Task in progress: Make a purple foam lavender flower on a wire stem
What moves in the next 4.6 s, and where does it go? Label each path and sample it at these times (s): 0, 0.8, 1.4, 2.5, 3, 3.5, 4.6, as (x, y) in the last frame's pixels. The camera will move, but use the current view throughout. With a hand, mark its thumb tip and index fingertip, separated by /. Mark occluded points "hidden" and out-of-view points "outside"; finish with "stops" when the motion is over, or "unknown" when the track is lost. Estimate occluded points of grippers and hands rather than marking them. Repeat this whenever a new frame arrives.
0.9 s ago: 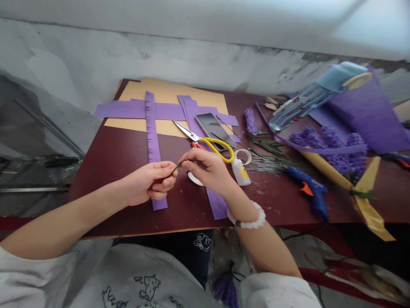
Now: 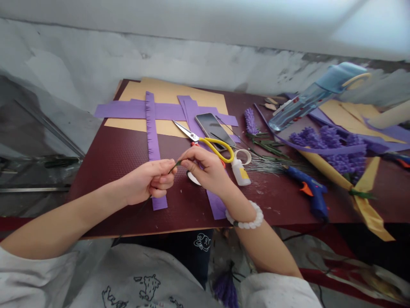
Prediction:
thin green wire stem: (172, 170) (160, 183) (154, 189) (150, 193) (148, 197) (147, 200) (145, 202)

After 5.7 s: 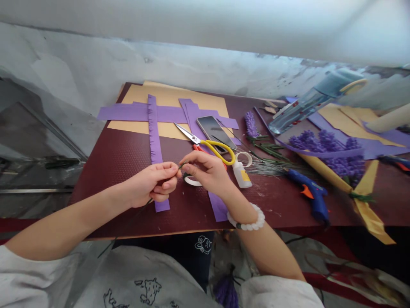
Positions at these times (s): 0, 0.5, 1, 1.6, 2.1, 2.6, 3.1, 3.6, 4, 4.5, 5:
thin green wire stem: (146, 205) (146, 206) (146, 208) (145, 208) (145, 211) (143, 211) (143, 213) (142, 220) (142, 210) stops
left hand: (179, 170)/(177, 178) (181, 169)/(176, 175) (181, 168)/(174, 174) (180, 168)/(175, 175) (179, 164)/(175, 177) (179, 167)/(176, 176) (182, 167)/(177, 178) (180, 169)/(176, 183) (187, 171)/(178, 176) (186, 167)/(178, 175) (184, 165)/(175, 173)

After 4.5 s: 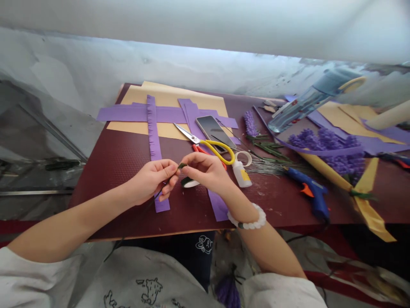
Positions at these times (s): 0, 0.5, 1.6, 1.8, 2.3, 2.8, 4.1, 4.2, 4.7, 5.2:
thin green wire stem: (143, 211) (142, 209) (135, 171) (134, 169) hidden hidden hidden hidden (122, 170) (119, 167)
roll of green floral tape: (190, 181) (190, 181) (180, 177) (179, 175) (175, 175) stops
red and yellow handled scissors: (201, 143) (201, 143) (200, 144) (200, 144) (205, 141) (211, 160) (204, 153) (202, 154) (195, 160) (198, 158)
left hand: (185, 168)/(177, 176) (183, 165)/(175, 173) (171, 159)/(164, 163) (170, 158)/(163, 162) (158, 158)/(151, 163) (146, 156)/(145, 160) (147, 157)/(144, 161) (153, 160)/(150, 165) (177, 170)/(174, 176) (170, 167)/(170, 173)
right hand: (180, 171)/(181, 167) (178, 167)/(180, 166) (209, 156)/(217, 153) (211, 157)/(211, 149) (216, 153)/(215, 146) (226, 165)/(217, 158) (213, 163)/(214, 158) (209, 163)/(216, 160) (192, 169)/(181, 162) (176, 169)/(174, 172)

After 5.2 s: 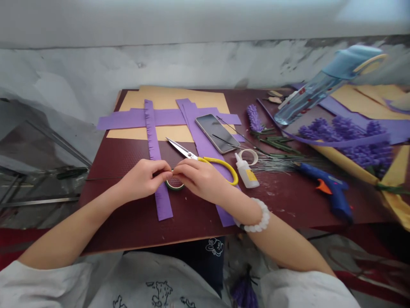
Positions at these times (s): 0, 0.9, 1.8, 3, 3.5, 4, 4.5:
thin green wire stem: (119, 178) (118, 173) (116, 160) (191, 161) (195, 154) stops
roll of green floral tape: (175, 181) (175, 181) (175, 181) hidden (185, 160) (181, 160) (181, 160)
blue hot glue gun: (329, 183) (329, 183) (329, 183) (329, 183) (329, 183) (331, 183) (336, 178)
left hand: (170, 174)/(171, 179) (166, 170)/(168, 173) (169, 170)/(168, 171) (186, 172)/(189, 159) (190, 165)/(195, 150) (160, 223)/(169, 206) (159, 229)/(166, 215)
right hand: (176, 175)/(174, 178) (179, 171)/(174, 174) (176, 171)/(177, 178) (199, 183)/(201, 185) (194, 175)/(205, 179) (314, 190)/(349, 201) (315, 184)/(363, 193)

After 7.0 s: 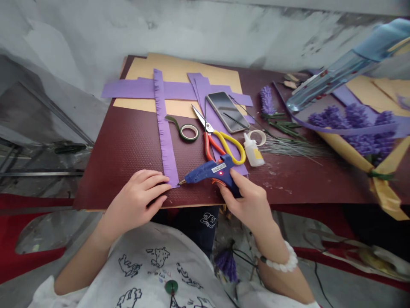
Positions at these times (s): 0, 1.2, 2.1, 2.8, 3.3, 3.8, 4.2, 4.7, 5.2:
thin green wire stem: (206, 127) (206, 127) (206, 127) (206, 127) (206, 127) (206, 127) (207, 128) (163, 156) (174, 176)
blue hot glue gun: (213, 171) (218, 162) (227, 155) (306, 158) (309, 164) (312, 168) stops
left hand: (163, 195)/(172, 188) (161, 196)/(172, 189) (161, 195)/(171, 190) (160, 195)/(172, 189) (160, 195)/(171, 188) (161, 194)/(171, 188) (161, 194)/(171, 188) (135, 165)/(132, 141) (132, 167)/(133, 158)
right hand: (222, 184)/(221, 171) (215, 181)/(231, 159) (238, 179)/(224, 166) (291, 176)/(306, 172) (290, 165)/(297, 159) (207, 142)/(214, 144) (209, 145)/(212, 155) (209, 191)/(216, 196) (219, 189)/(229, 195)

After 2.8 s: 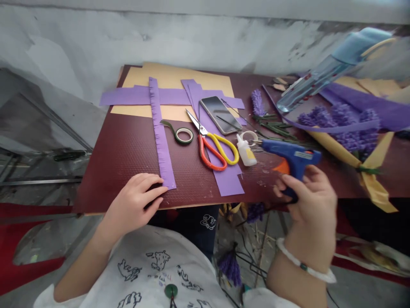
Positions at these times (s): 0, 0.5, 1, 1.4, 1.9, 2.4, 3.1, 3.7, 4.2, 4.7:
thin green wire stem: (199, 131) (199, 131) (199, 131) (201, 131) (158, 159) (169, 178) (199, 173) (208, 178) (170, 190) (168, 192)
blue hot glue gun: (293, 156) (297, 162) (300, 165) stops
left hand: (157, 197)/(169, 191) (157, 197)/(168, 190) (159, 196)/(168, 190) (158, 196)/(168, 190) (132, 168)/(129, 146) (129, 170)/(130, 162) (144, 180)/(148, 177) (168, 190)/(170, 184) (154, 199)/(159, 197) (155, 201)/(160, 195)
right hand: (281, 174)/(295, 169) (280, 164)/(287, 158) (201, 145)/(208, 146) (203, 148)/(207, 157) (204, 191)/(211, 196) (214, 189)/(224, 195) (263, 166)/(262, 161) (240, 175)/(224, 172) (185, 188)/(177, 190) (185, 189)/(174, 190)

